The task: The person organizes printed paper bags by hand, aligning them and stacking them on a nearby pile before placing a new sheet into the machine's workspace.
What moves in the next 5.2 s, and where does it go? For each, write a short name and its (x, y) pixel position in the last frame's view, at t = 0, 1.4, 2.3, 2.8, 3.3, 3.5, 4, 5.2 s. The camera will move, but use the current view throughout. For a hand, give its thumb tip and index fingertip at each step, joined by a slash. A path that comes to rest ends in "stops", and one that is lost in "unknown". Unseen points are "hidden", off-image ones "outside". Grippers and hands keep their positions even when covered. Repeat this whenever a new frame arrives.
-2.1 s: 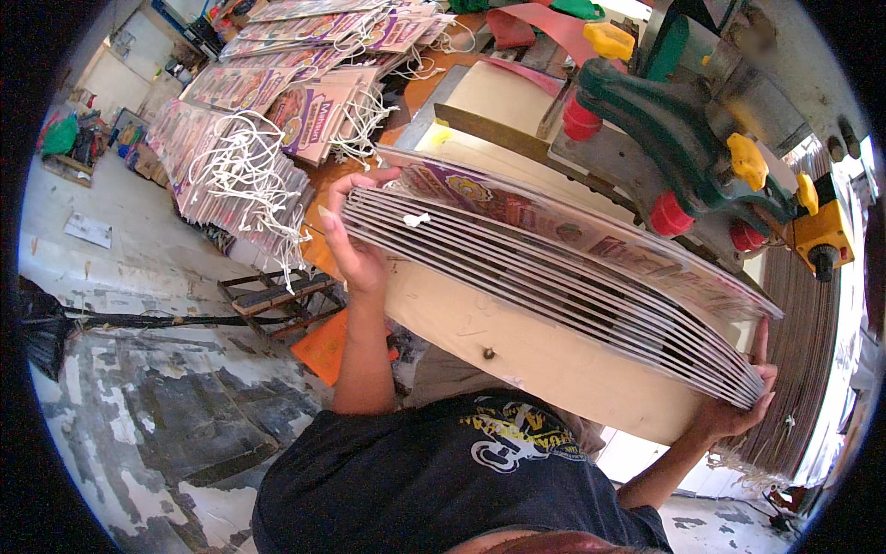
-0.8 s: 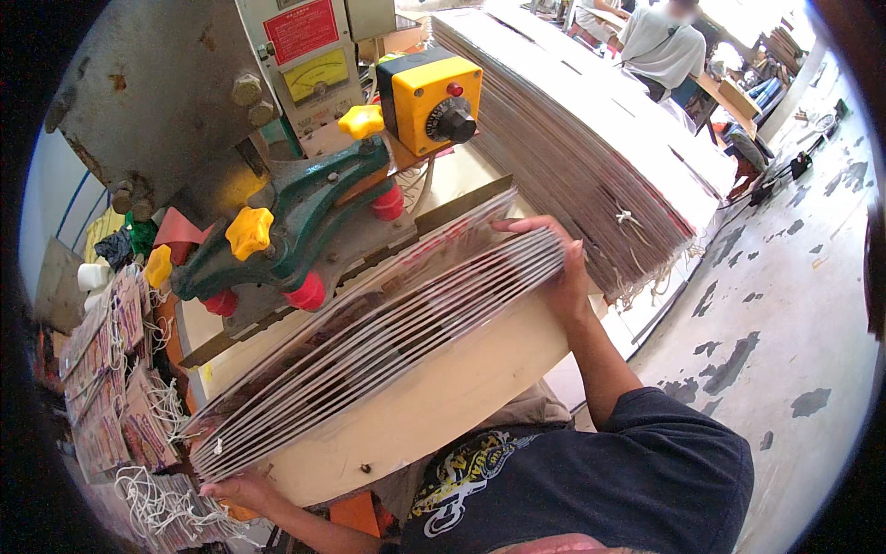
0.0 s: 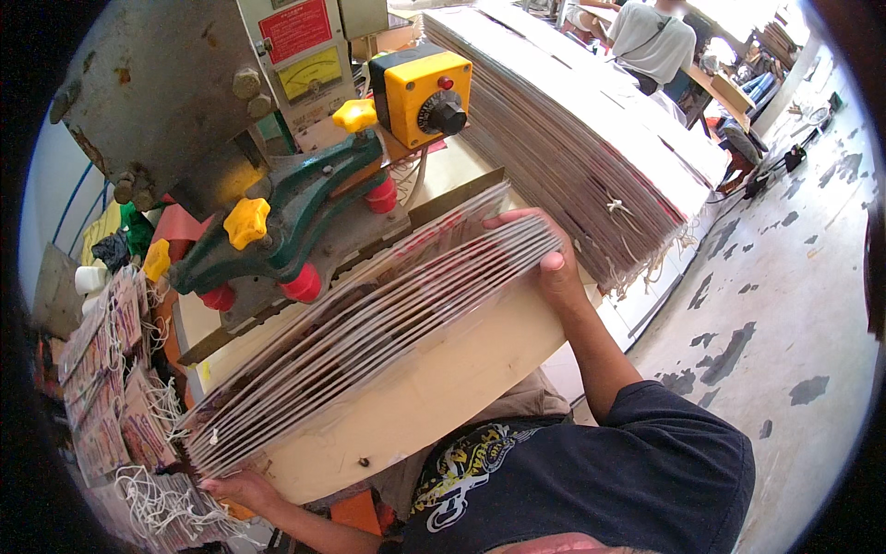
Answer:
bundle of printed paper bags: (367, 339) (368, 346) (360, 352) (363, 365) (358, 365) (344, 377) (336, 387) (381, 393)
left hand: (198, 483)/(199, 454) (194, 501)/(198, 463) (191, 488)/(191, 444) (197, 499)/(196, 451) (202, 506)/(203, 457) (206, 503)/(199, 454) (207, 507)/(206, 455) (206, 524)/(207, 467)
right hand: (561, 262)/(504, 217) (563, 261)/(524, 236) (533, 204)/(521, 204) (526, 219)/(530, 224) (570, 196)/(536, 203) (602, 207)/(547, 206) (609, 219)/(549, 223) (609, 237)/(556, 248)

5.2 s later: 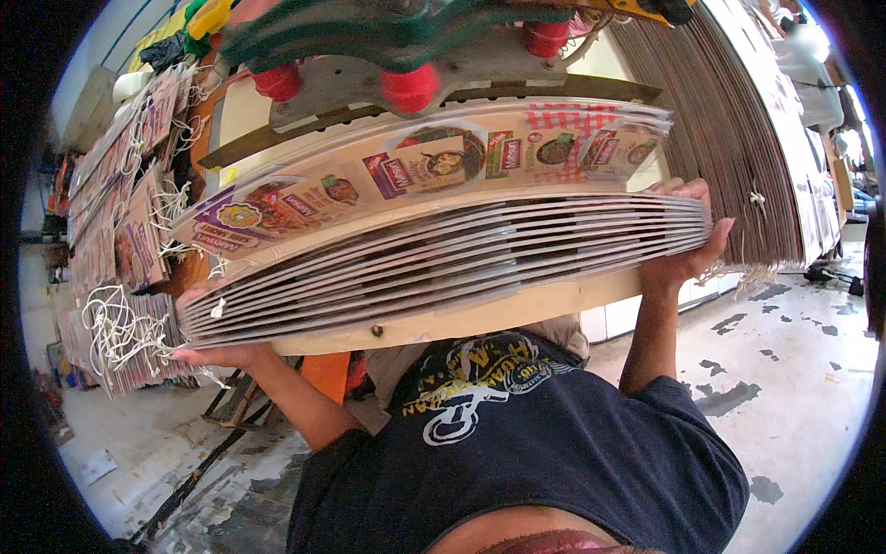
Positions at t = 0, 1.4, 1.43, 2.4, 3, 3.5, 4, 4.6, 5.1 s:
bundle of printed paper bags: (443, 260) (436, 250) (434, 254) (805, 184) hidden (801, 67) (787, 90) (792, 95) (789, 101)
left hand: (173, 360)/(194, 291) (216, 300)/(197, 288) (209, 303)/(194, 291) unknown
right hand: (729, 221)/(676, 198) (623, 247)/(638, 206) (624, 253)/(641, 212) (832, 337)/(829, 306) (861, 263)/(854, 246) (857, 214)/(845, 199) (858, 225)/(843, 206) (862, 240)/(841, 222) (850, 244)/(827, 229)

